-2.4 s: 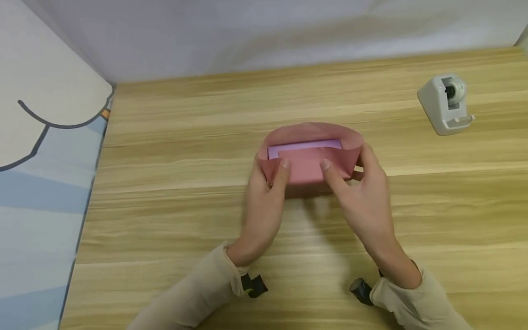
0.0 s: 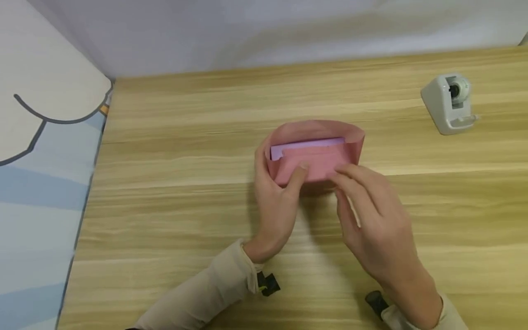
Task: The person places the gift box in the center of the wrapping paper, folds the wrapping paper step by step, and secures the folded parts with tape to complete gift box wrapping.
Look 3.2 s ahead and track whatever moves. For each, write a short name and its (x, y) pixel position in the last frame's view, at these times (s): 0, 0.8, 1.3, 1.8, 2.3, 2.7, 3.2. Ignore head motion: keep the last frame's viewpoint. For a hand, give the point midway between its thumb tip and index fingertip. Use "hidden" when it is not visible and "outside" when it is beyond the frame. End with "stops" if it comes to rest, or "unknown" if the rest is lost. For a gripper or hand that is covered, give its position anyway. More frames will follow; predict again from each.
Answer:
right hand: (331, 175) (341, 166) (349, 158) (337, 151) (351, 129) (339, 137) (329, 151)

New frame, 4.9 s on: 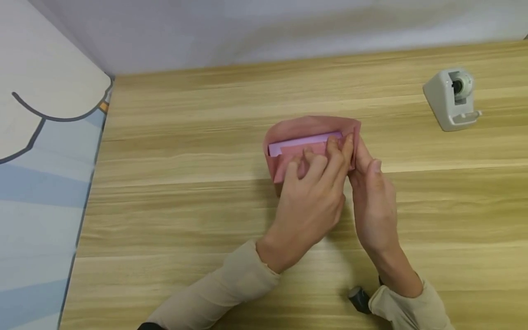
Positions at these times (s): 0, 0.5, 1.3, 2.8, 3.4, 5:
left hand: (336, 159) (334, 155) (330, 157) (331, 154) (329, 156) (264, 147)
right hand: (354, 145) (360, 137) (344, 145) (358, 130) (362, 142) (305, 168)

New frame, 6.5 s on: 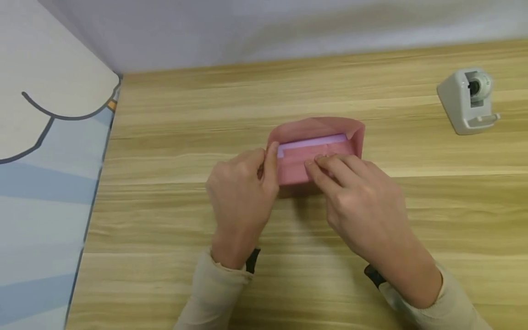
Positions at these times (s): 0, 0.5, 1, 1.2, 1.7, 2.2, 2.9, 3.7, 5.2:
left hand: (266, 164) (268, 171) (268, 175) (269, 174) (274, 163) (269, 149) (266, 148) (283, 152) (287, 145)
right hand: (311, 167) (312, 168) (312, 168) (312, 168) (311, 168) (312, 167) (312, 168) (347, 141) (335, 146)

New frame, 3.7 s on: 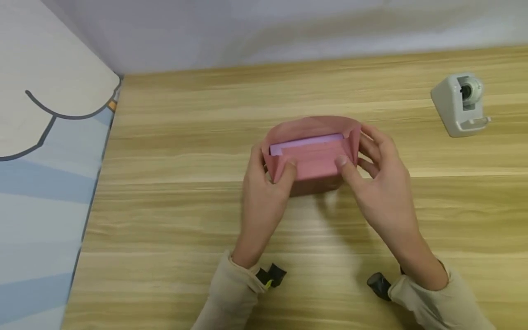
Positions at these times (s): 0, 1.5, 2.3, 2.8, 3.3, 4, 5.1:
left hand: (282, 152) (286, 145) (286, 146) (287, 147) (280, 147) (309, 166) (316, 168)
right hand: (344, 141) (332, 146) (321, 146) (313, 149) (315, 160) (347, 166) (345, 165)

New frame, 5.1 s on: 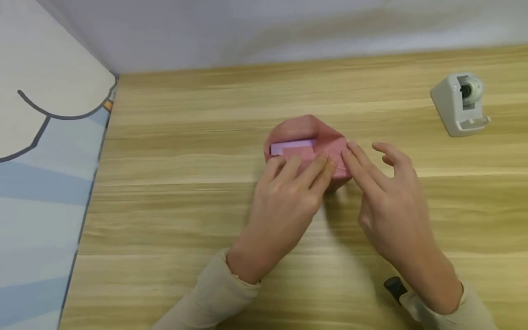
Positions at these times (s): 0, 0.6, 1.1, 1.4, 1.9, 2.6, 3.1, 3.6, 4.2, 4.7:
left hand: (319, 168) (319, 169) (318, 170) (320, 170) (319, 169) (319, 169) (320, 169) (320, 169) (319, 168) (274, 166)
right hand: (349, 166) (354, 168) (324, 129) (311, 140) (307, 134) (306, 135) (308, 140) (315, 138) (338, 158) (337, 163)

